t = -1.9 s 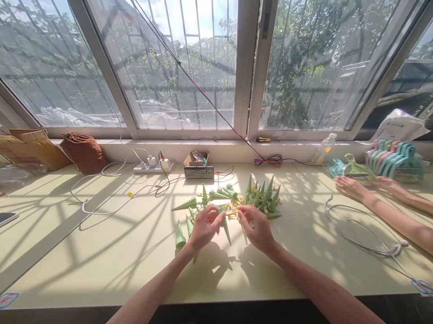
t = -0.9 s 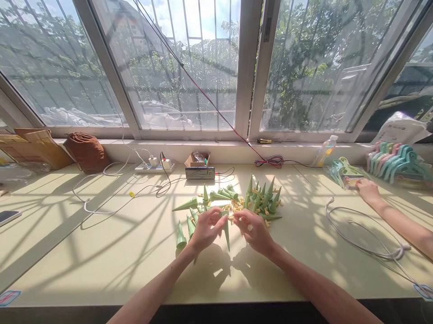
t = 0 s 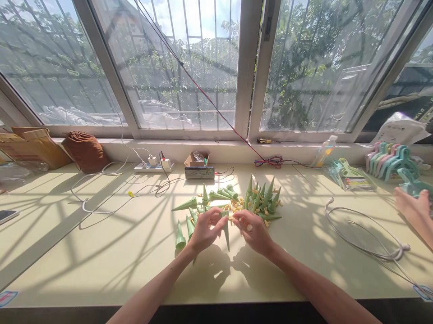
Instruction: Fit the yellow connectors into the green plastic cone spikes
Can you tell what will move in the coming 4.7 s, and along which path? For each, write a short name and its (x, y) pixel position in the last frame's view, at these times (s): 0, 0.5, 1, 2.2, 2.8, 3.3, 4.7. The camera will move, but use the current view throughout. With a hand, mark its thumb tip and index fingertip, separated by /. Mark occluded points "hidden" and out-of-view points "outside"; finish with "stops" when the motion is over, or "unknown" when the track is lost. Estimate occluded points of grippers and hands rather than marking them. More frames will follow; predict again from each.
left hand: (228, 217)/(225, 218) (228, 218)/(226, 219) (228, 219)/(226, 220) (228, 218)/(226, 219) (231, 222)/(227, 219) stops
right hand: (235, 220)/(233, 221) (235, 219)/(234, 222) (236, 218)/(238, 230) (235, 219)/(235, 226) (236, 218)/(238, 227) (235, 220)/(234, 220) (237, 218)/(237, 225)

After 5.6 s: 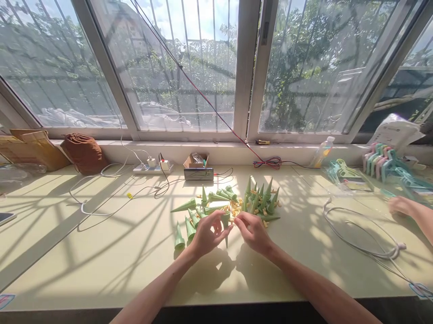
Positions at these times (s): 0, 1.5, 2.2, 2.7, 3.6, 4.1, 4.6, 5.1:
green plastic cone spike: (225, 225) (228, 219) (236, 231) hidden hidden hidden hidden hidden
small yellow connector: (233, 222) (226, 211) (224, 209) (224, 209) hidden hidden hidden hidden
left hand: (230, 227)/(227, 217) (228, 216)/(225, 215) (226, 215)/(226, 217) (226, 215)/(225, 218) (218, 212)/(219, 213) (191, 190)/(191, 184) (195, 183)/(193, 174) (202, 189)/(204, 178)
right hand: (236, 219)/(238, 228) (238, 217)/(234, 219) (235, 219)/(242, 229) (239, 216)/(247, 227) (235, 229)/(238, 240) (234, 232)/(242, 243) (233, 233)/(244, 244) (232, 234)/(245, 245)

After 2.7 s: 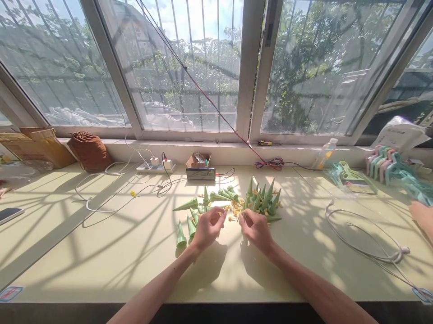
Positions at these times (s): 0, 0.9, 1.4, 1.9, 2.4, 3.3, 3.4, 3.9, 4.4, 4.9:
left hand: (228, 215)/(227, 218) (220, 211)/(221, 212) (194, 189)/(193, 183) (197, 182)/(195, 174) (204, 188)/(206, 177) (208, 187)/(209, 177) (208, 188)/(210, 177) (207, 188)/(209, 177) (195, 184)/(199, 182) (215, 220)/(221, 219)
right hand: (241, 216)/(248, 227) (237, 229)/(240, 239) (236, 231)/(243, 243) (235, 233)/(245, 244) stops

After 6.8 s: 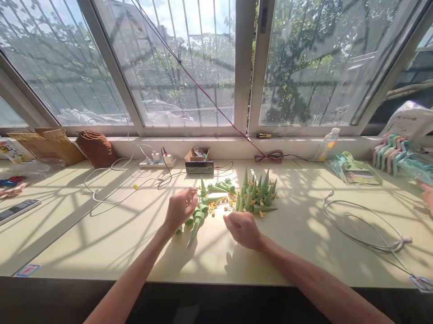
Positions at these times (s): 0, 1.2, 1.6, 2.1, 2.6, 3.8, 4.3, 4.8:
green plastic cone spike: (226, 187) (226, 187) (226, 187) (230, 186) (228, 182) (218, 196) (197, 184) (198, 192)
left hand: (196, 195)/(198, 193) (205, 185)/(203, 188) (200, 178)/(198, 179) (233, 190)/(233, 187) (230, 186)/(231, 182) (222, 192)/(221, 198) (199, 180)/(199, 185) (200, 184)/(199, 192)
right hand: (227, 218)/(239, 230) (228, 218)/(240, 232) (227, 218)/(240, 230) (228, 216)/(239, 228) (228, 216)/(238, 228) (231, 212)/(224, 209) (230, 215)/(227, 215) (221, 204)/(217, 208)

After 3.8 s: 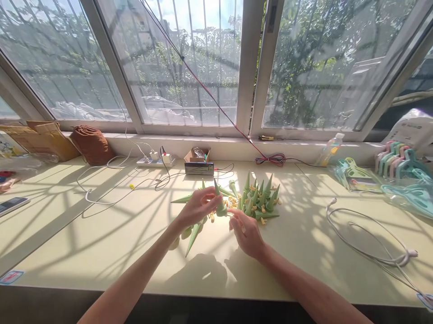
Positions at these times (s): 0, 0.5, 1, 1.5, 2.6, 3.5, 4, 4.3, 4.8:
green plastic cone spike: (220, 202) (199, 188) (200, 196) (205, 201) (210, 201) (230, 215) stops
small yellow connector: hidden hidden hidden hidden (228, 215) (243, 217) (239, 219) stops
left hand: (224, 198)/(222, 203) (200, 184)/(200, 188) (201, 188)/(200, 196) (208, 192)/(204, 201) (213, 191)/(211, 201) (233, 208)/(228, 216) (234, 207)/(229, 217) (235, 207)/(229, 218) (232, 207)/(230, 214)
right hand: (232, 219)/(225, 214) (231, 221)/(228, 221) (221, 209)/(217, 212) (212, 210)/(208, 209) (235, 224)/(230, 223) (249, 219)/(246, 218) (247, 220)/(243, 219) stops

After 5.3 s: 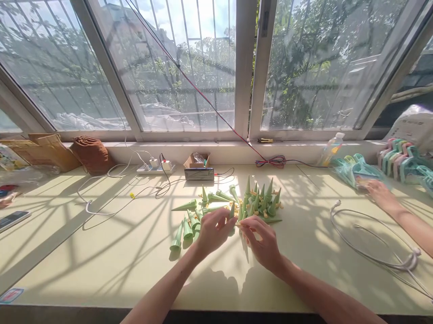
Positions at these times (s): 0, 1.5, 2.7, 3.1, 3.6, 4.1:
green plastic cone spike: (231, 221) (234, 219) (227, 190) (220, 180) (221, 190) (221, 189)
small yellow connector: (237, 224) (239, 224) (234, 193) (227, 180) (227, 193) (227, 191)
left hand: (235, 216)/(232, 223) (236, 220)/(233, 226) (233, 183)/(228, 192) (227, 180)/(224, 183) (227, 189)/(221, 194) (227, 188)/(223, 192)
right hand: (244, 227)/(240, 228) (245, 227)/(239, 229) (239, 194)/(237, 199) (230, 180)/(232, 189) (233, 191)/(238, 202) (231, 191)/(236, 202)

